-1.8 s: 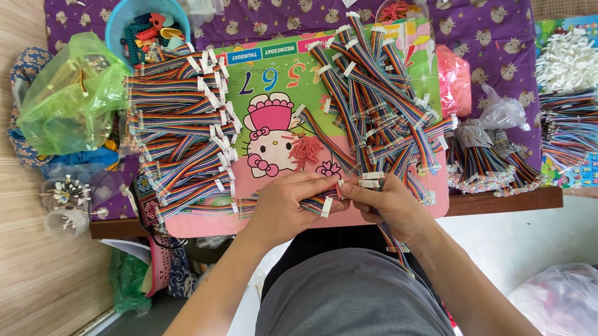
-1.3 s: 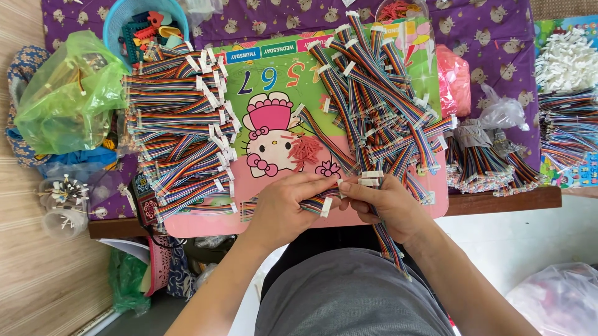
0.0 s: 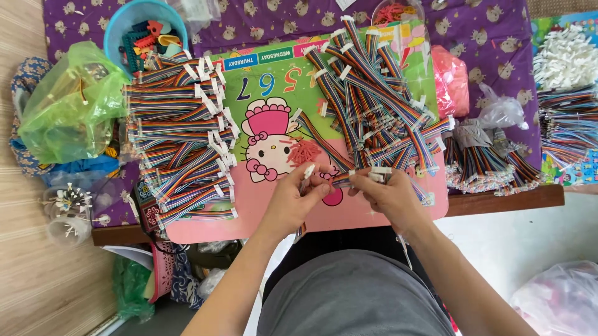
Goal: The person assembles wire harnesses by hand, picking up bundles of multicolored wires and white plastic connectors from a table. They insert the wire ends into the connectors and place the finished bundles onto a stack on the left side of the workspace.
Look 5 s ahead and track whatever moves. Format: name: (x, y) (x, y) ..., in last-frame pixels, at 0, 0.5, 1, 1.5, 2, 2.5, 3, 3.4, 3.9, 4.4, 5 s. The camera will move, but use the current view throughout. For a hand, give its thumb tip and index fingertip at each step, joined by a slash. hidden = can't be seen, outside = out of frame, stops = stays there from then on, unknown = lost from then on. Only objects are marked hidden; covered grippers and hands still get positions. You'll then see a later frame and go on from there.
bunch of rainbow ribbon cables with white connectors: (388, 191) (381, 210) (376, 216) (383, 204) (365, 199) (406, 229) (415, 216) (416, 179) (393, 206) (384, 260) (384, 273)
rainbow ribbon cable with white connector: (305, 191) (320, 213) (314, 204) (302, 197) (314, 204) (297, 178) (316, 162) (318, 203) (317, 213) (279, 184) (285, 178)
rainbow ribbon cable with white connector: (321, 141) (321, 141) (321, 141) (321, 141) (321, 141) (321, 141) (372, 222) (344, 186) (325, 242) (318, 286) (318, 285)
left hand: (328, 187)/(330, 170) (344, 205)/(348, 191) (342, 203)/(341, 175) (327, 194)/(334, 170) (340, 213)/(342, 190) (316, 185)/(313, 170) (334, 161)/(329, 146) (324, 209)/(341, 192) (344, 211)/(337, 222) (290, 187)/(282, 186) (296, 184)/(289, 176)
right hand: (351, 179)/(351, 183) (344, 184)/(343, 190) (342, 190)/(342, 194) (342, 186)/(340, 190) (335, 206)/(337, 217) (395, 184)/(387, 189) (400, 178)/(390, 174) (387, 148)/(374, 135) (358, 190)/(357, 189) (345, 242)/(343, 236) (350, 242)/(345, 230)

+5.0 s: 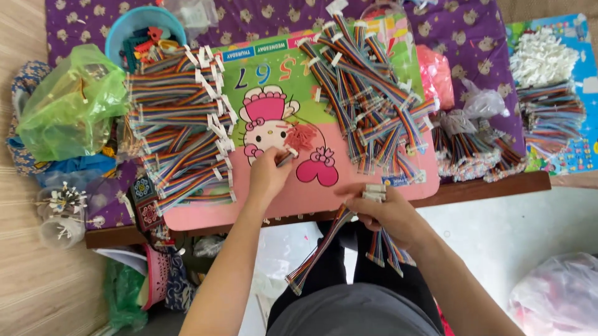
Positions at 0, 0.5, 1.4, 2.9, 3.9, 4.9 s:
bunch of rainbow ribbon cables with white connectors: (381, 231) (370, 232) (379, 238) (385, 204) (368, 69) outside
rainbow ribbon cable with white connector: (283, 159) (313, 194) (307, 213) (315, 207) (278, 197) (282, 202)
rainbow ribbon cable with white connector: (318, 249) (305, 236) (297, 201) hidden hidden hidden
left hand: (293, 163)/(287, 157) (325, 195)/(331, 180) (331, 218)/(339, 194) (333, 183)/(335, 168) (295, 188)/(298, 185) (299, 190)/(304, 192)
right hand: (347, 205)/(342, 195) (334, 193)/(330, 193) (342, 206)/(341, 205) (337, 179)/(329, 186) (347, 58)/(364, 39) outside

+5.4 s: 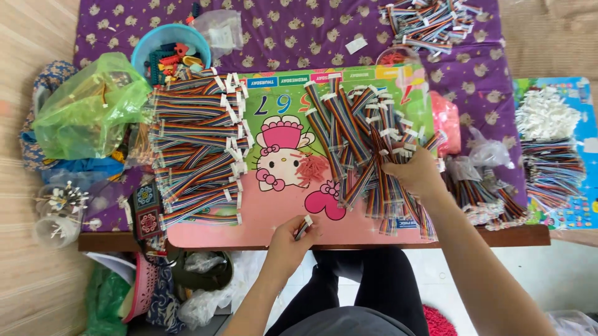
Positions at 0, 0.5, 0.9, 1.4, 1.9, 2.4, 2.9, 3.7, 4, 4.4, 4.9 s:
bunch of rainbow ribbon cables with white connectors: (397, 173) (389, 161) (386, 143) (452, 158) (492, 217) (411, 281) (411, 284) (389, 276) (391, 270) (403, 289) (411, 266)
rainbow ribbon cable with white connector: (301, 230) (284, 194) (285, 194) (284, 185) (284, 203) (346, 282) (334, 270) (311, 267) (324, 267) (341, 255) (296, 197)
rainbow ribbon cable with white connector: hidden hidden hidden (421, 184) (396, 186) (343, 253) (338, 254) (322, 254) (351, 258) hidden hidden
left hand: (320, 228)/(321, 228) (296, 196)/(291, 198) (301, 187)/(296, 182) (289, 185)/(292, 184) (303, 197)/(305, 195) (364, 273)/(378, 272) (354, 276)/(366, 253) (334, 288)/(342, 246) (348, 274)/(358, 256) (364, 258)/(367, 240) (306, 200)/(300, 194)
right hand: (386, 168)/(386, 157) (363, 146)/(371, 133) (377, 143)/(379, 135) (421, 154)/(421, 145) (443, 197)/(444, 195) (374, 248)/(372, 242) (364, 268)/(366, 231) (346, 258)/(349, 259) (345, 271)/(347, 265) (365, 251)/(370, 258) (394, 218)/(405, 218)

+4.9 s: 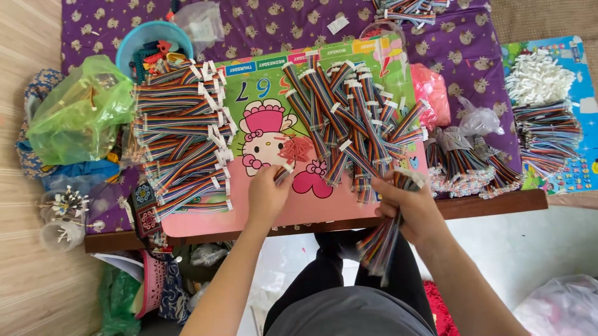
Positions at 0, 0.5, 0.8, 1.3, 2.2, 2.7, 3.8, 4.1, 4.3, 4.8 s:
bunch of rainbow ribbon cables with white connectors: (391, 226) (370, 161) (356, 157) (357, 218) (356, 232) (369, 235) (371, 236) (365, 236) (359, 238) (415, 147)
rainbow ribbon cable with white connector: (281, 175) (287, 172) (271, 183) (294, 215) (283, 228) (294, 223) (300, 229) (300, 225) (305, 214) (278, 186)
left hand: (291, 177)/(285, 172) (293, 179)/(289, 171) (286, 183)/(290, 176) (306, 214)/(312, 198) (312, 239)/(315, 210) (320, 227)/(325, 204) (324, 236)/(332, 215) (325, 234)/(328, 215) (324, 209)/(326, 197) (300, 181)/(297, 174)
right hand: (371, 182)/(383, 181) (342, 154)/(347, 141) (340, 157)/(352, 156) (320, 208)/(321, 209) (319, 220)/(322, 194) (336, 213)/(338, 218) (327, 227)/(333, 234) (323, 232)/(331, 242) (323, 211)/(326, 220) (382, 116)/(391, 109)

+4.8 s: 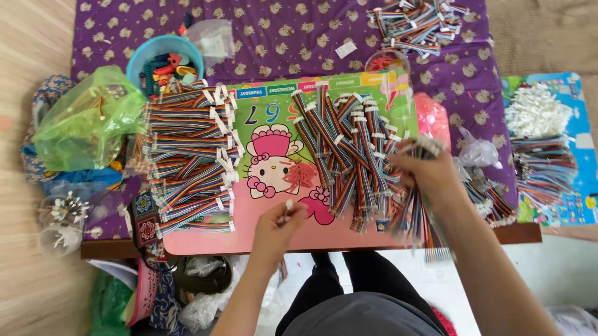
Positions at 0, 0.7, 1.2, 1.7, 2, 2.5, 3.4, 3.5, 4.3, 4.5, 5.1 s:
bunch of rainbow ribbon cables with white connectors: (420, 191) (366, 115) (419, 115) (346, 180) (361, 176) (397, 178) (389, 191) (390, 190) (382, 191) (374, 193) (479, 140)
rainbow ribbon cable with white connector: (284, 217) (282, 167) (275, 159) (279, 172) (296, 184) (342, 192) (318, 195) (316, 189) (317, 188) (327, 193) (281, 169)
left hand: (306, 213)/(303, 206) (287, 172)/(285, 158) (285, 162)/(282, 157) (296, 183)/(306, 158) (307, 185)/(320, 153) (332, 179)/(360, 152) (345, 225)/(350, 158) (339, 210)/(343, 168) (339, 181)/(345, 163) (347, 176)/(350, 148) (301, 166)/(302, 164)
right hand: (390, 159)/(398, 152) (364, 123)/(364, 114) (401, 117)/(393, 111) (318, 174)/(314, 169) (332, 175)/(328, 139) (343, 170)/(350, 174) (347, 178)/(354, 181) (351, 179)/(360, 183) (342, 177)/(347, 177) (341, 161)/(343, 165) (463, 115)/(461, 125)

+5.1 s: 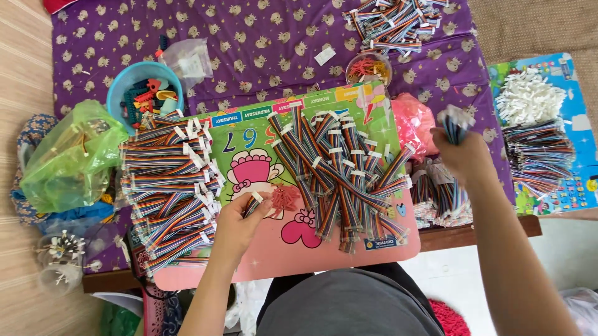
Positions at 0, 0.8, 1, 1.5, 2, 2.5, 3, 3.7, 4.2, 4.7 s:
bunch of rainbow ribbon cables with white connectors: (453, 154) (400, 162) (447, 152) (332, 201) (339, 196) (342, 205) (340, 220) (393, 211) (362, 184) (363, 201)
rainbow ribbon cable with white connector: (250, 206) (259, 218) (262, 216) (271, 217) (279, 218) (276, 223) (287, 225) (292, 165) (305, 202) (264, 215)
rainbow ribbon cable with white connector: hidden hidden (367, 167) (295, 204) (287, 207) (298, 227) hidden hidden hidden hidden
left hand: (270, 201)/(272, 198) (266, 218)/(264, 215) (268, 220)/(263, 213) (294, 220)/(297, 189) (297, 222)/(300, 197) (305, 256)/(299, 199) (309, 234)/(312, 217) (313, 166)/(306, 173) (325, 207)/(327, 193) (273, 221)/(269, 213)
right hand: (434, 130)/(434, 138) (373, 161)/(390, 170) (400, 150)/(405, 138) (296, 207)/(299, 195) (303, 206)/(308, 207) (310, 210)/(322, 215) (303, 224)/(310, 229) (390, 163)/(383, 185) (324, 192)/(326, 180) (330, 208)/(328, 202)

